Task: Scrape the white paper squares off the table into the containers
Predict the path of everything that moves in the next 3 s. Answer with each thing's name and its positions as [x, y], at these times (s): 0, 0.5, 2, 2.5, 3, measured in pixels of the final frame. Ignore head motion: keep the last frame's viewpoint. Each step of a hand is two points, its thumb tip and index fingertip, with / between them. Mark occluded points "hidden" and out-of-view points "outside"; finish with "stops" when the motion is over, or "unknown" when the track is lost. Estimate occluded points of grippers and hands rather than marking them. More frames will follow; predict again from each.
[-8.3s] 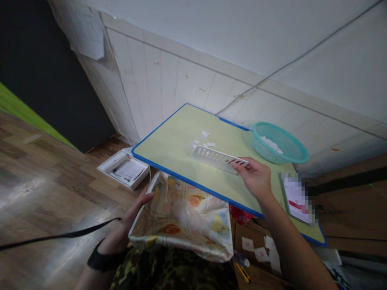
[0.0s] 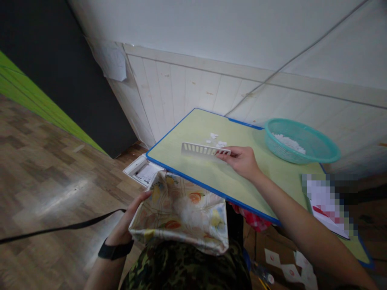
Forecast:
white slotted plastic scraper: [206, 151] [203, 154] [242, 179] [238, 184] [236, 180]
fruit-patterned fabric basket: [183, 213] [183, 213] [196, 221] [195, 220] [192, 217]
left hand: [154, 194]/[159, 188] [155, 191]/[158, 186] [167, 198]/[173, 193] [167, 199]/[172, 191] [165, 195]/[168, 186]
right hand: [218, 155]/[216, 152] [216, 157]/[214, 154] [260, 187]/[259, 183] [258, 190]/[256, 187] [254, 187]/[252, 184]

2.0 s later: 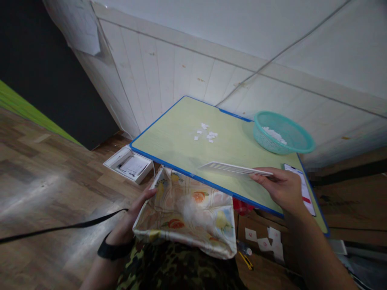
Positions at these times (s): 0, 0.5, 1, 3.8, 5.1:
white slotted plastic scraper: [233, 169] [230, 174] [228, 171] [210, 130] [199, 120]
left hand: [156, 191]/[162, 186] [157, 193]/[161, 184] [155, 189]/[157, 179] unknown
right hand: [251, 176]/[250, 173] [249, 180]/[247, 177] [245, 177]/[243, 174] [223, 137]/[222, 131] [211, 123]/[206, 121]

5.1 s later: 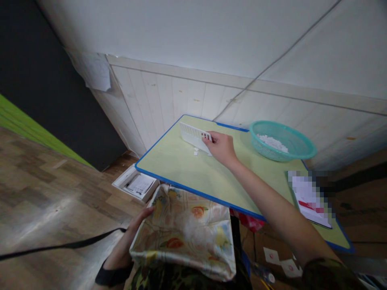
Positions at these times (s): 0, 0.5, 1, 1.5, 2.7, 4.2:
white slotted plastic scraper: [196, 138] [189, 144] [196, 149] [215, 166] [235, 163] [206, 159]
fruit-patterned fabric basket: [185, 230] [182, 230] [176, 227] stops
left hand: [157, 208]/[158, 203] [153, 207]/[158, 199] [149, 206]/[156, 198] [151, 208]/[158, 200] [150, 206]/[158, 200] [151, 210]/[158, 203]
right hand: [206, 140]/[203, 138] [197, 151]/[195, 156] [206, 156]/[203, 157] [229, 173]/[226, 170] [248, 170]/[246, 165] [220, 168]/[216, 164]

